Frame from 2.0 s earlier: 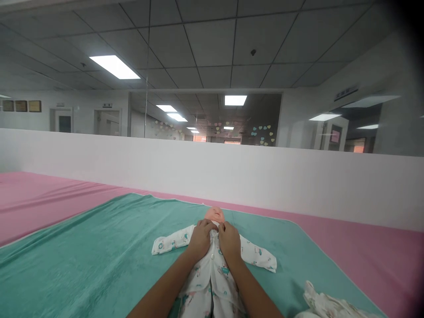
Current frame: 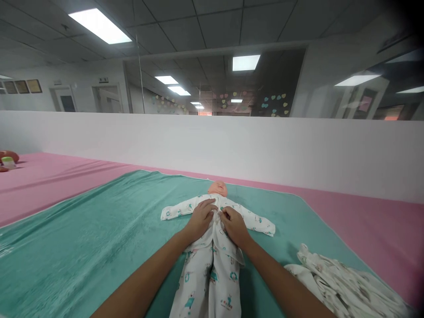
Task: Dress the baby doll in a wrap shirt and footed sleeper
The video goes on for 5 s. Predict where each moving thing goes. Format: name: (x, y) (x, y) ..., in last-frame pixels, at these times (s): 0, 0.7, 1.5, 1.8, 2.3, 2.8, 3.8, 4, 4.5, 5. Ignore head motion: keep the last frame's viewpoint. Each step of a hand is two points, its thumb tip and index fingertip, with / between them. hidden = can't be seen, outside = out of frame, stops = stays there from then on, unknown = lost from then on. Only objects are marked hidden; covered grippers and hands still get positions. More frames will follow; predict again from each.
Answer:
baby doll: (215, 225) (215, 225) (215, 225) (215, 225) (215, 225) (215, 225) (209, 219) (211, 221) (215, 218) (215, 220)
white baby shirt with teal print: (216, 218) (215, 213) (215, 215) (215, 214) (214, 216) (228, 223) (205, 212) (193, 215) (187, 216) (187, 219)
left hand: (212, 212)/(220, 210) (208, 221)/(217, 222) (208, 221)/(215, 224) (209, 222)/(217, 225) (202, 217)/(194, 219) (165, 212)/(166, 209) (187, 202)/(188, 203) (185, 203)/(186, 203) (176, 204)/(178, 207) (177, 203)/(177, 207)
right hand: (223, 213)/(225, 219) (219, 225)/(225, 232) (215, 232)/(220, 239) (218, 221)/(222, 232) (241, 218)/(243, 230) (274, 237)/(284, 248) (192, 209)/(189, 202) (191, 211)/(186, 202) (196, 209)/(195, 203) (192, 209)/(186, 203)

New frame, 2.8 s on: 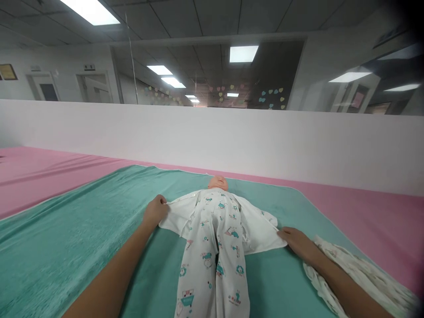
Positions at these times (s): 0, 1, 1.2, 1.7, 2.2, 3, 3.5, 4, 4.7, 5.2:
baby doll: (216, 221) (212, 214) (213, 216) (218, 213) (218, 215) (217, 217) (218, 219) (217, 216) (214, 217) (204, 213)
white baby shirt with teal print: (232, 217) (206, 207) (195, 211) (189, 212) (189, 215) (189, 218) (189, 218) (249, 226) stops
left hand: (165, 208)/(166, 205) (188, 197)/(188, 199) (186, 198)/(186, 199) (177, 200)/(178, 203) (177, 198)/(178, 203) (185, 200)/(184, 203) (183, 201)/(181, 205) (181, 204)/(182, 204) (240, 210)/(239, 200) (240, 216)/(242, 210)
right hand: (278, 231)/(288, 240) (194, 204)/(189, 197) (192, 207)/(187, 198) (197, 205)/(196, 198) (194, 204)/(187, 199) (188, 208)/(187, 200) (207, 196)/(204, 192) (259, 215)/(258, 210) (277, 208)/(275, 215) (279, 204)/(276, 212)

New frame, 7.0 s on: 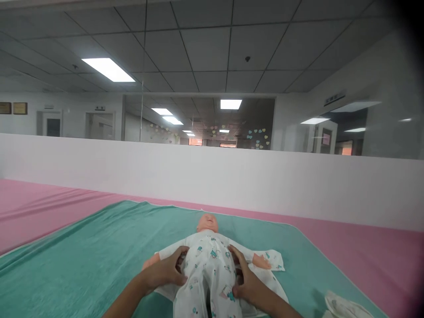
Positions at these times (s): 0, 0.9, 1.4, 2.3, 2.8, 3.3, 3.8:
white baby pants with teal print: (209, 281) outside outside outside outside hidden hidden
right hand: (232, 297)/(229, 249) (228, 282)/(232, 287) outside/(232, 281) outside outside unknown

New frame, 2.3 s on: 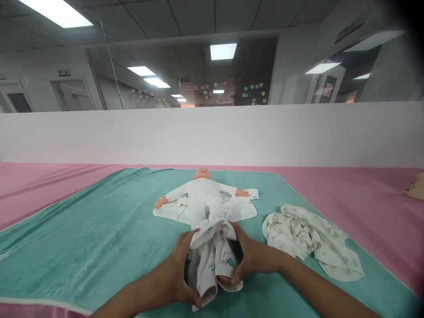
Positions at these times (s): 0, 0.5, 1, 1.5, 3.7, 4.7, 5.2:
baby doll: (204, 195) (204, 195) (204, 195) (204, 195) (203, 192) (135, 188) (136, 188)
white baby pants with teal print: (213, 258) (217, 265) hidden hidden (177, 240) stops
left hand: (200, 302)/(198, 229) (200, 286)/(206, 251) unknown
right hand: (236, 280)/(223, 222) (227, 279)/(223, 239) unknown

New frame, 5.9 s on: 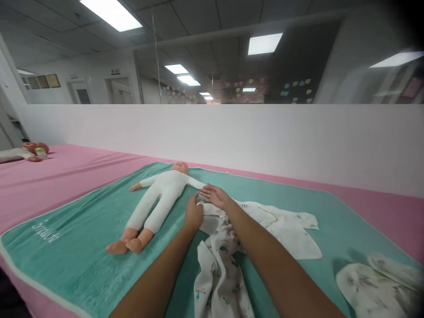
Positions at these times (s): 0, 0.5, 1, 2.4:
white baby shirt with teal print: (268, 225) (249, 225) (246, 225) (233, 257)
white baby pants with teal print: (220, 274) (220, 274) (220, 274) (217, 308)
left hand: (201, 205)/(200, 193) (210, 209)/(205, 207) (208, 210)/(205, 210) (201, 195)/(205, 209)
right hand: (207, 184)/(204, 187) (285, 210)/(286, 214) (277, 215)/(277, 216) (287, 232)/(273, 237)

